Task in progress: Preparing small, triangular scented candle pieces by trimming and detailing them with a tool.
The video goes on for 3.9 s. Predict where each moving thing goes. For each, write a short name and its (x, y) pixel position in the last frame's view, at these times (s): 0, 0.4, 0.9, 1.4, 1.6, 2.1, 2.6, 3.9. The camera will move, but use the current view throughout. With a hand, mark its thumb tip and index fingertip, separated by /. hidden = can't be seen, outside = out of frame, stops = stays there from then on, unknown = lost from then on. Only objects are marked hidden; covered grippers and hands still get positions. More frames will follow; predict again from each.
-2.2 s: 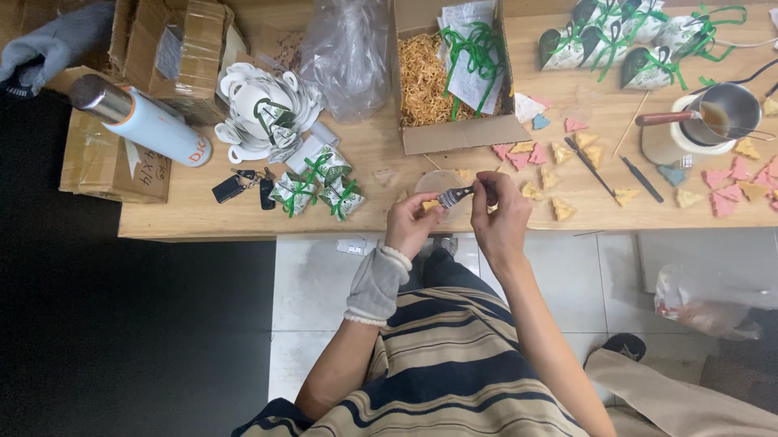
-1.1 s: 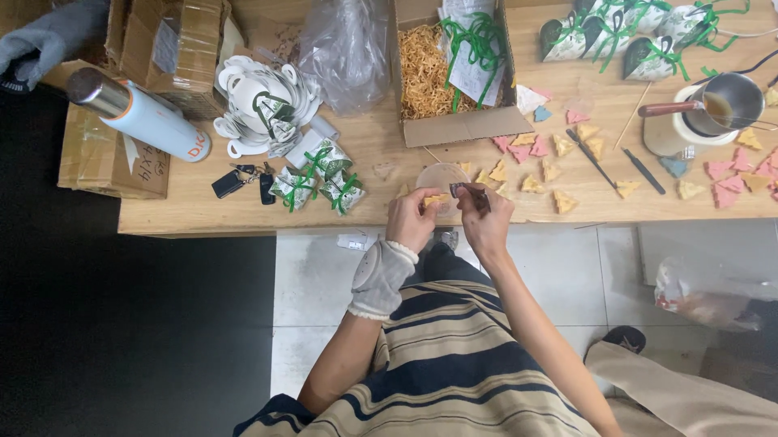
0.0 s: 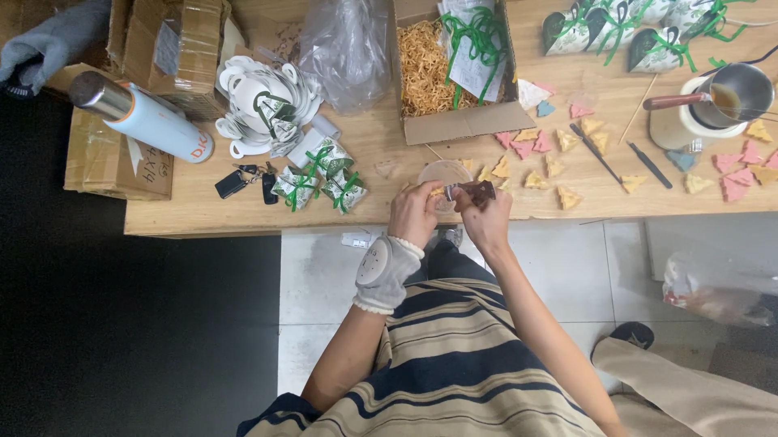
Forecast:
left hand: (436, 198)/(439, 183) (432, 197)/(437, 182) (432, 196)/(435, 183) (438, 195)/(441, 181) (437, 197)/(440, 183) (431, 187)/(428, 171) (432, 189)/(435, 185) (437, 189)/(438, 183)

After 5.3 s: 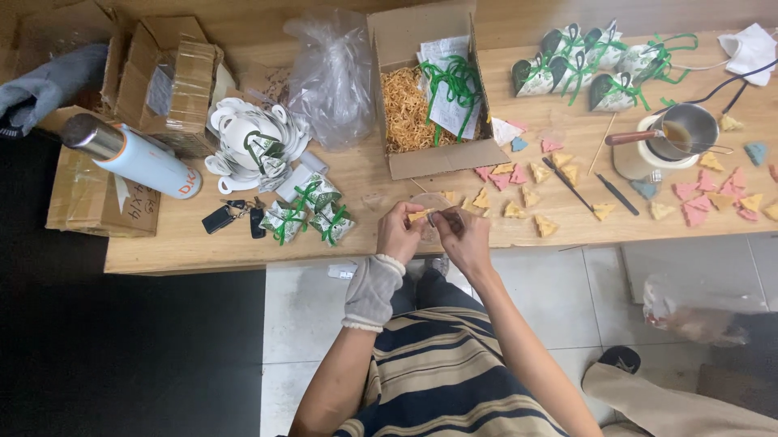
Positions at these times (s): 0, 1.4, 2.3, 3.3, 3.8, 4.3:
brown-handled metal scraper: (450, 218) (454, 215) (471, 209) (461, 211) stops
left hand: (422, 219)/(419, 210) (428, 221)/(425, 208) (426, 221)/(428, 202) (419, 200)/(440, 202) stops

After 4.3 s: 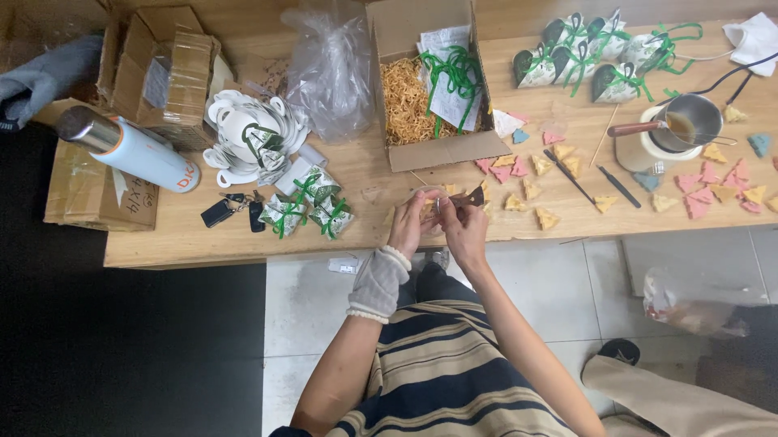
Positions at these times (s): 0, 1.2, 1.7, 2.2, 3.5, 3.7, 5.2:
brown-handled metal scraper: (462, 200) (460, 210) (464, 210) (455, 213) (457, 209) (455, 206) (451, 214)
right hand: (444, 199)/(441, 214) (442, 200)/(441, 205) (447, 200)/(445, 203) (441, 202)/(440, 210) (441, 200)/(435, 204) (443, 201)/(440, 201) (432, 207)/(428, 204)

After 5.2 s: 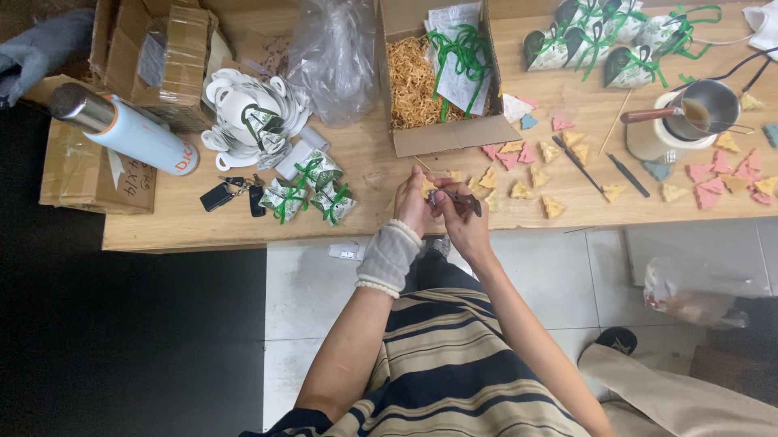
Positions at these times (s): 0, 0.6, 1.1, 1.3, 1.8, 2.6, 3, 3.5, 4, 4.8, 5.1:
right hand: (439, 194)/(435, 191) (439, 193)/(434, 186) (443, 191)/(442, 195) (449, 189)/(450, 197) (455, 185)/(454, 192) (441, 190)/(440, 184) stops

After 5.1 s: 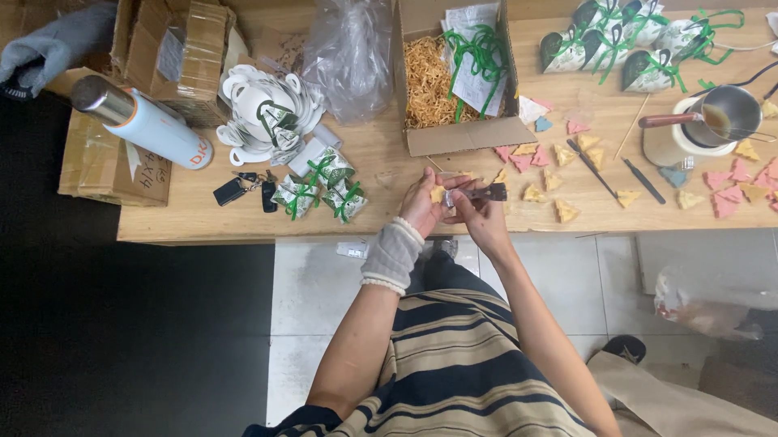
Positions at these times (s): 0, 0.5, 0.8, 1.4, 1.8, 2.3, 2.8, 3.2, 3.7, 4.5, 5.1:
brown-handled metal scraper: (479, 194) (479, 192) (475, 193) (477, 194) (477, 193) (478, 191) (490, 188) (572, 196) (590, 183) (603, 186) (603, 186)
thin black brush: (591, 168) (591, 168) (591, 168) (591, 168) (591, 168) (591, 168) (591, 168) (591, 168) (591, 168) (591, 168) (607, 162)
left hand: (426, 167)/(447, 180) (425, 166)/(440, 180) (427, 165)/(442, 180) (427, 167)/(447, 182) (420, 165)/(437, 174) (419, 167)/(437, 175) (428, 168)/(441, 176) (465, 190)/(464, 181) (452, 186)/(453, 172) (434, 170)/(461, 168) (479, 185)/(477, 185)
right hand: (457, 192)/(454, 190) (460, 189)/(459, 194) (453, 194)/(454, 191) (452, 193)/(452, 190) (451, 194)/(446, 205) (457, 190)/(448, 195) (470, 188)/(463, 195) (552, 198)/(556, 195) (595, 201)/(597, 194) (489, 184)/(489, 184) (619, 172)/(619, 172)

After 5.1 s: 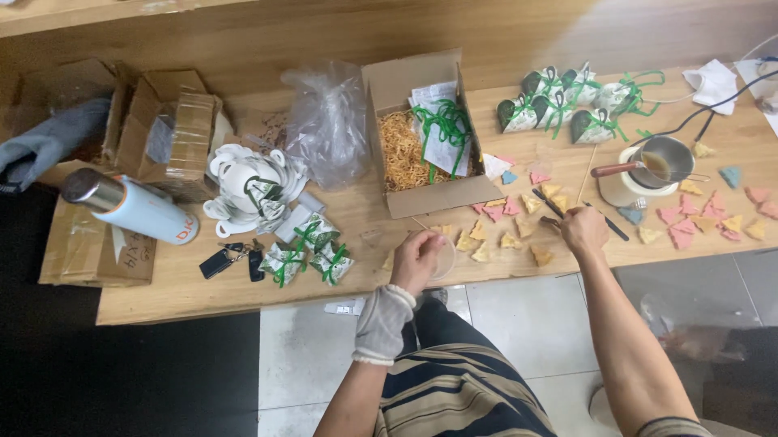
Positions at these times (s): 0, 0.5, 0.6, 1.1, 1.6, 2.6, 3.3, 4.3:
thin black brush: (553, 208) (555, 208) (560, 207) (493, 231) (463, 241) (462, 246) (462, 246) (459, 261)
left hand: (441, 241)/(439, 240) (414, 230)/(428, 234) (412, 229)/(429, 234) (398, 227)/(419, 234) (395, 227)/(412, 237) (388, 221)/(406, 232) (392, 223)/(413, 228) (391, 222)/(424, 218)
right hand: (565, 215)/(565, 214) (573, 223)/(574, 226) (572, 226)/(576, 226) (510, 229)/(507, 224) (465, 239)/(461, 238) (469, 242)/(463, 242) (471, 243)/(462, 239) (464, 268)/(457, 264)

